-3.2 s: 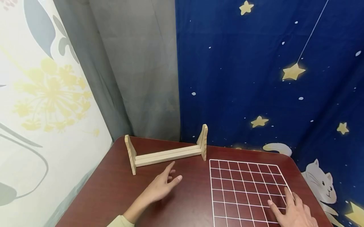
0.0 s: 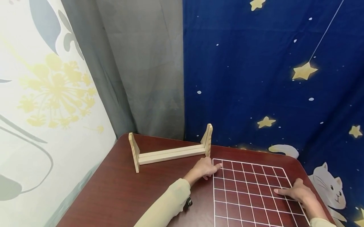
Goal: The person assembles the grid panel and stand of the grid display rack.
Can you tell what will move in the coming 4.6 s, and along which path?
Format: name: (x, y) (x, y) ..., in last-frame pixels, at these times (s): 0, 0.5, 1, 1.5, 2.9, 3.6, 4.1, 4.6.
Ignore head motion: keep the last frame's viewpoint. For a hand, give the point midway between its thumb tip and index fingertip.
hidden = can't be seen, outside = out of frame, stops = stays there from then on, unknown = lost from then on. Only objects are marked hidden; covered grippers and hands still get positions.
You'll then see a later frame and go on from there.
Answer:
white wire grid panel: (254, 194) (254, 195) (253, 193) (255, 191) (252, 176) (245, 168) (238, 157) (236, 153)
left hand: (215, 169) (215, 168) (215, 167) (214, 162) (209, 138) (202, 127) (193, 122) (185, 124)

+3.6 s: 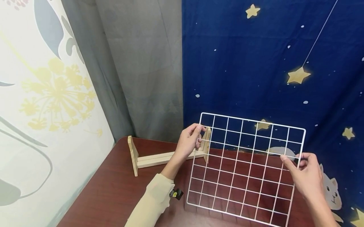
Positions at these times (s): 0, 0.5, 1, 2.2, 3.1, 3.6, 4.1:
white wire grid panel: (243, 169) (236, 159) (234, 154) (232, 153) (235, 152) (231, 147) (233, 146)
left hand: (201, 129) (192, 124) (184, 127) (180, 124) stops
right hand: (289, 158) (286, 152) (286, 151) (289, 157) (223, 133) (224, 127) (226, 124)

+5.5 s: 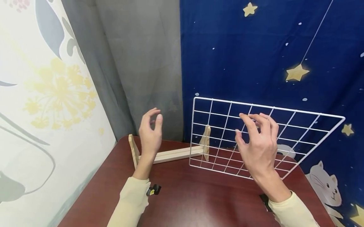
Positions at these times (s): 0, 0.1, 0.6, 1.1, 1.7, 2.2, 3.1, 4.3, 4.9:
white wire grid panel: (246, 143) (246, 143) (245, 143) (244, 146) (245, 148) (245, 150) (243, 149) (240, 148) (240, 147)
wooden rack stand: (171, 155) (171, 155) (171, 155) (170, 155) (173, 156) (181, 159) (196, 164) (209, 165) (208, 165)
left hand: (156, 113) (147, 114) (120, 130) (128, 137) (132, 138) (140, 140) (158, 139) (173, 137) (173, 138)

